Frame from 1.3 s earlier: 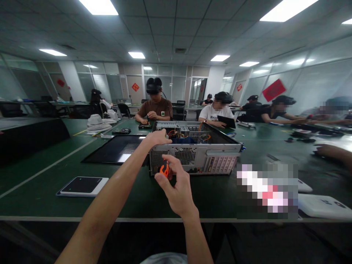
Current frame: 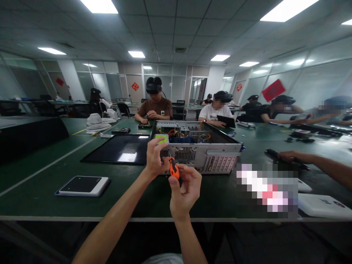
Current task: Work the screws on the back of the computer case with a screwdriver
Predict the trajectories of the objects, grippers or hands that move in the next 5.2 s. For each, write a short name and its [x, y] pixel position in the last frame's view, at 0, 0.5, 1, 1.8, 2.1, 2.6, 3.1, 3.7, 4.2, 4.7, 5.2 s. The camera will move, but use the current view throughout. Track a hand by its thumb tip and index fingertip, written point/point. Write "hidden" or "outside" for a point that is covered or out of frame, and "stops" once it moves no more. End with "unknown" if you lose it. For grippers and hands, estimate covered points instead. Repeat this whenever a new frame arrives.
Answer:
left hand: [165, 153]/[166, 142] [172, 150]/[178, 146] stops
right hand: [171, 176]/[179, 167] [185, 178]/[187, 169] [172, 179]/[164, 177] [167, 179]/[172, 175] [174, 180]/[176, 169] [176, 180]/[172, 171] [175, 177]/[178, 171] [170, 179]/[164, 175] [174, 178]/[175, 164] [167, 180]/[176, 167] [175, 180]/[174, 167]

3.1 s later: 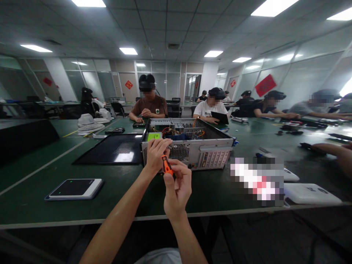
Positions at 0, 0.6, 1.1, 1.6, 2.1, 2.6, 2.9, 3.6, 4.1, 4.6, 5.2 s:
orange and black screwdriver: [167, 166] [163, 165] [166, 164] [163, 169] [164, 167] [164, 169] [173, 167] [227, 172] [227, 172] [224, 172] [223, 171]
left hand: [164, 147]/[173, 141] [164, 147]/[173, 142] [163, 148]/[172, 141] [163, 149]/[173, 142] [163, 147]/[172, 143] [166, 145]/[170, 142] [166, 144]/[170, 142] [161, 143]/[165, 146] [184, 183]/[183, 184] [182, 179]/[182, 182] [183, 178]/[185, 181]
right hand: [167, 174]/[170, 168] [162, 177]/[156, 172] [166, 175]/[166, 161] [159, 177]/[168, 164] [167, 177]/[166, 164] [159, 177]/[166, 167] [176, 177]/[180, 167] [258, 184]/[255, 174] [259, 185]/[255, 174] [257, 184]/[253, 173] [253, 182]/[250, 172]

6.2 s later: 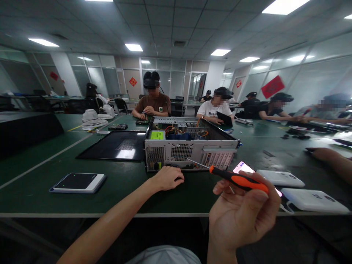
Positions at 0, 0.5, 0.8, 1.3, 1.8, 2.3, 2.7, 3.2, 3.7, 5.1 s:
orange and black screwdriver: [226, 175] [223, 175] [223, 178] [223, 178] [223, 176] [222, 175] [221, 175] [219, 175] [219, 175] [159, 187]
left hand: [182, 181]/[183, 181] [183, 180]/[188, 180] [184, 182]/[185, 181] [183, 181]/[186, 180] [184, 181]/[187, 181] [184, 182]/[186, 182] [185, 182]/[188, 179] [185, 179]/[187, 176] [184, 179]/[187, 179] [159, 177]/[153, 175]
right hand: [261, 188]/[256, 177] [256, 188]/[252, 177] [257, 190]/[251, 180] [257, 192]/[253, 180] [256, 191]/[251, 179] [256, 189]/[252, 178] [257, 189]/[251, 177] [254, 186]/[248, 175] [254, 188]/[249, 176] [154, 201]/[155, 193]

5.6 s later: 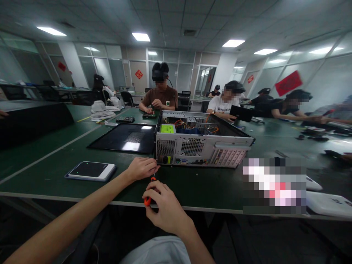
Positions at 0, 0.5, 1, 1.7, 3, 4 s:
left hand: [158, 165]/[154, 167] [158, 164]/[154, 167] [158, 164]/[154, 166] [159, 162]/[168, 158] [160, 164]/[175, 158] [160, 162]/[172, 154]
right hand: [149, 206]/[143, 200] [151, 205]/[144, 200] [150, 204]/[145, 197] [144, 199]/[144, 193] [145, 196]/[147, 189] [143, 200]/[141, 185]

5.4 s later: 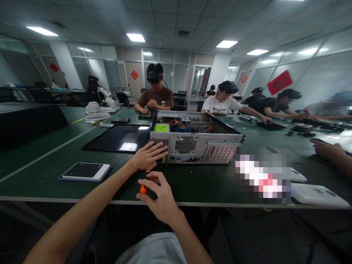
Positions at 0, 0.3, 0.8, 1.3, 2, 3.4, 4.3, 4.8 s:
orange and black screwdriver: [146, 180] [147, 182] [147, 179] [149, 180] [166, 174] [201, 171] [194, 175] [197, 175]
left hand: [155, 161]/[167, 152] [155, 160]/[167, 153] [155, 160]/[167, 152] [155, 161]/[167, 152] [155, 161]/[166, 153] [149, 172]/[153, 171] [164, 170]/[167, 168] [167, 169]/[169, 170]
right hand: [137, 195]/[139, 181] [141, 197]/[138, 187] [143, 193]/[141, 176] [140, 193]/[143, 181] [168, 181]/[170, 174] [194, 168]/[194, 178] [191, 171]/[184, 173] [194, 169]/[187, 175]

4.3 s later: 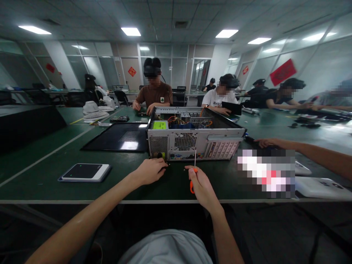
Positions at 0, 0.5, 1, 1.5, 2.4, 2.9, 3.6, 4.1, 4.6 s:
orange and black screwdriver: [195, 172] [198, 172] [195, 173] [194, 173] [198, 170] [189, 167] [188, 168] [187, 169] [194, 169]
small metal screw: hidden hidden hidden hidden hidden [178, 150] [175, 152] [173, 152] [175, 156]
left hand: [164, 169]/[167, 166] [168, 167]/[169, 168] [159, 167]/[163, 167] [173, 165]/[178, 167] [182, 170]/[183, 166] [177, 153]/[174, 150] [174, 151]/[171, 148] [174, 152]/[169, 149] [175, 158]/[173, 156]
right hand: [191, 168]/[184, 171] [194, 166]/[187, 173] [190, 167]/[187, 177] [188, 169]/[185, 177] [194, 172]/[195, 176] [188, 170]/[185, 160] [192, 172]/[191, 174] [189, 171]/[190, 171] [204, 166]/[199, 169]

